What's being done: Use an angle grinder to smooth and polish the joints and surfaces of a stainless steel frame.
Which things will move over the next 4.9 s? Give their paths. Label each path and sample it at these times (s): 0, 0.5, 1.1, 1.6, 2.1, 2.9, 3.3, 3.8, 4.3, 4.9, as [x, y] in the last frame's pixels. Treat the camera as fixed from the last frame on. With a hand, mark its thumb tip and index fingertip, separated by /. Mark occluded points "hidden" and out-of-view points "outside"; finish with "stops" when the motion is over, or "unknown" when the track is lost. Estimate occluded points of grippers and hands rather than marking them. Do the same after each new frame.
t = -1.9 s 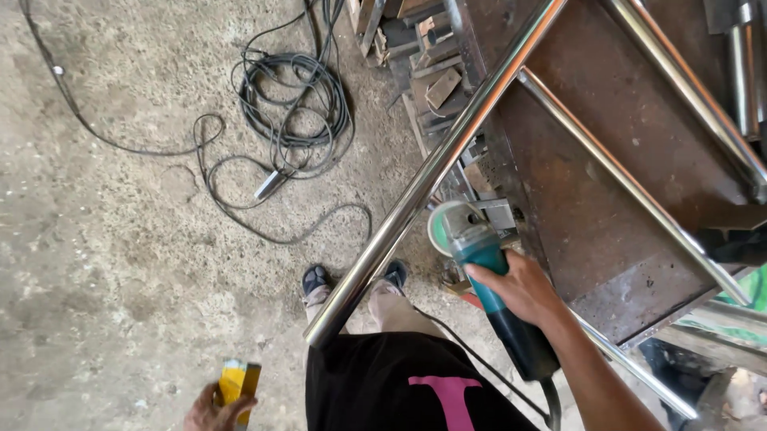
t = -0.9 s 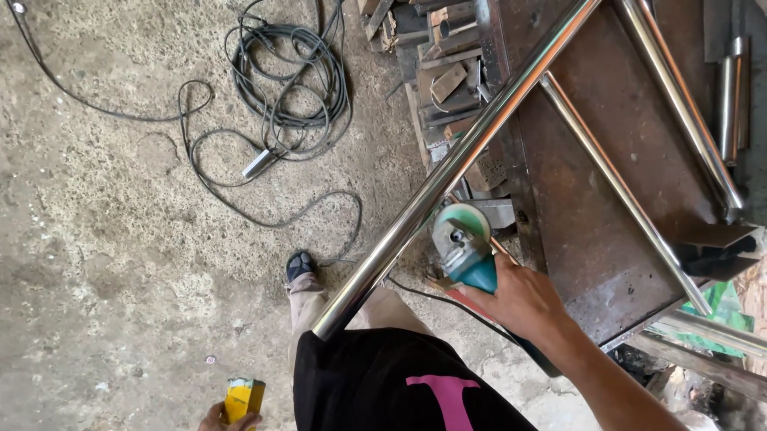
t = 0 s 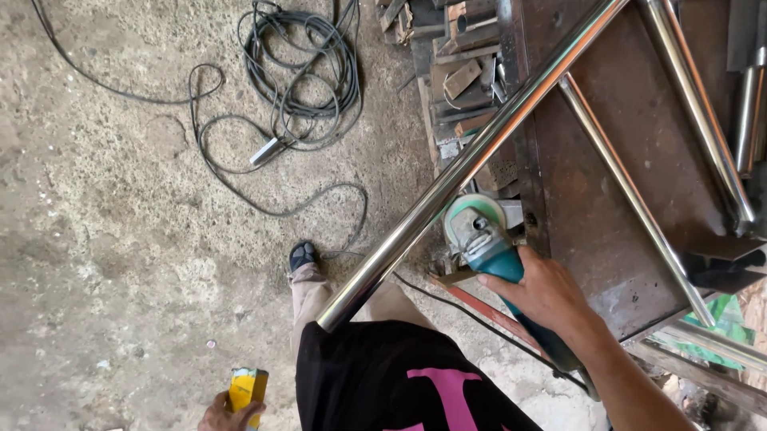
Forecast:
teal and black angle grinder: [506, 275] [491, 283] [486, 283] [490, 281] [521, 269] [551, 248] [558, 239] [610, 231] [589, 234] [565, 236]
polishing compound bar in yellow wrapper: [248, 394] [250, 391] [253, 401] [255, 399] [277, 413] [306, 417] [367, 295] [451, 188] [425, 194] [307, 387]
left hand: [261, 405]/[230, 396] [265, 403]/[236, 393] [268, 410]/[237, 403] [271, 409]/[238, 403] [297, 420]/[263, 419] [338, 426]/[292, 424] [378, 321]/[345, 281] [459, 224]/[443, 171] [434, 226]/[415, 176] [335, 401]/[282, 395]
right hand: [487, 278]/[513, 271] [472, 296]/[509, 282] [475, 297]/[502, 274] [478, 295]/[508, 274] [509, 286]/[531, 266] [541, 242]/[543, 247] [548, 225]/[548, 234] [598, 214]/[587, 228] [573, 214]/[578, 234] [554, 218]/[552, 231]

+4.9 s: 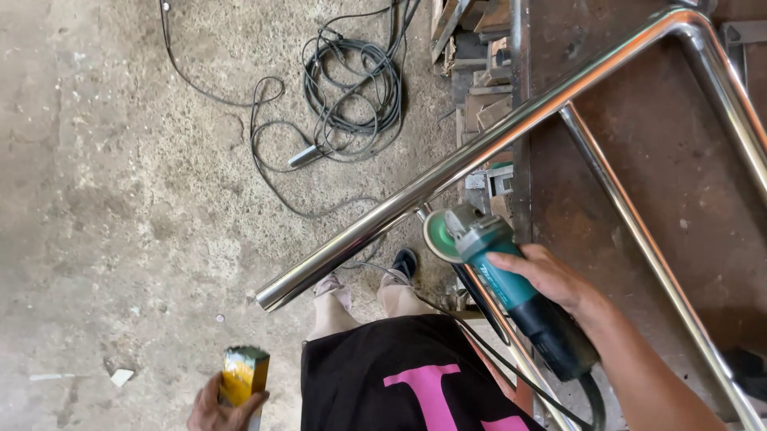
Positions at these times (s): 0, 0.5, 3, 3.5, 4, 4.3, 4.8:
teal and black angle grinder: [509, 285] [481, 302] [512, 270] [506, 273] [497, 276] [488, 291] [451, 340]
polishing compound bar in yellow wrapper: [243, 376] [252, 417] hidden hidden outside outside outside
left hand: [265, 397]/[220, 376] [267, 428]/[241, 413] unknown
right hand: [497, 262]/[501, 277] [461, 286]/[474, 292] [491, 248]/[497, 265] [488, 251]/[491, 267] [491, 252]/[476, 270] [479, 282]/[469, 283] [434, 334]/[450, 325]

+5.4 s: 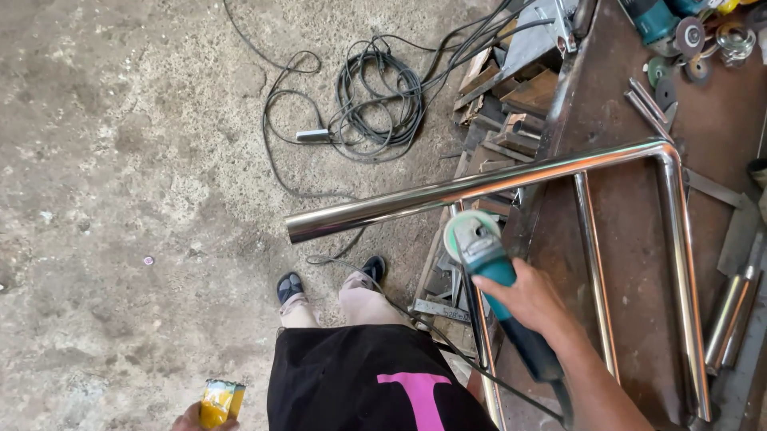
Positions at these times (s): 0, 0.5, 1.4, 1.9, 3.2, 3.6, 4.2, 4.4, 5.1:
teal and black angle grinder: [501, 291] [497, 288] [474, 267] [459, 263] [506, 308] [529, 282] [529, 254] [550, 285] [530, 234]
polishing compound bar in yellow wrapper: [221, 403] [231, 389] [242, 389] [231, 387] hidden hidden [303, 309] [350, 268] [458, 135]
left hand: [235, 425]/[203, 403] [244, 412]/[223, 387] [253, 411]/[228, 392] [246, 410]/[221, 386] unknown
right hand: [478, 282]/[501, 279] [473, 280]/[497, 277] [459, 274]/[491, 267] [447, 272]/[478, 261] [488, 310]/[521, 312] [516, 260]/[524, 272] [523, 253]/[531, 255] [550, 271]/[539, 277] [541, 212]/[522, 225]

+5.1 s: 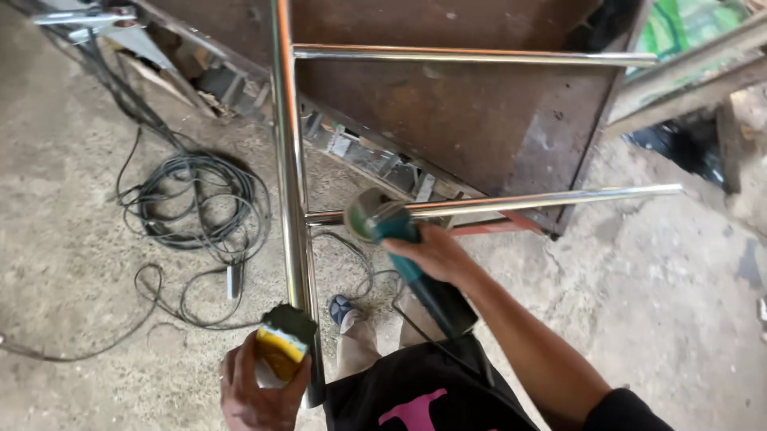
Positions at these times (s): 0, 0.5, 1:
teal and black angle grinder: [411, 261] [547, 264] [530, 273]
polishing compound bar in yellow wrapper: [283, 341] [317, 336] [409, 299]
left hand: [306, 355]/[256, 335] [338, 354]/[298, 323] [419, 320]/[393, 286]
right hand: [390, 247]/[398, 252] [541, 242]/[539, 253] [519, 266]/[520, 259]

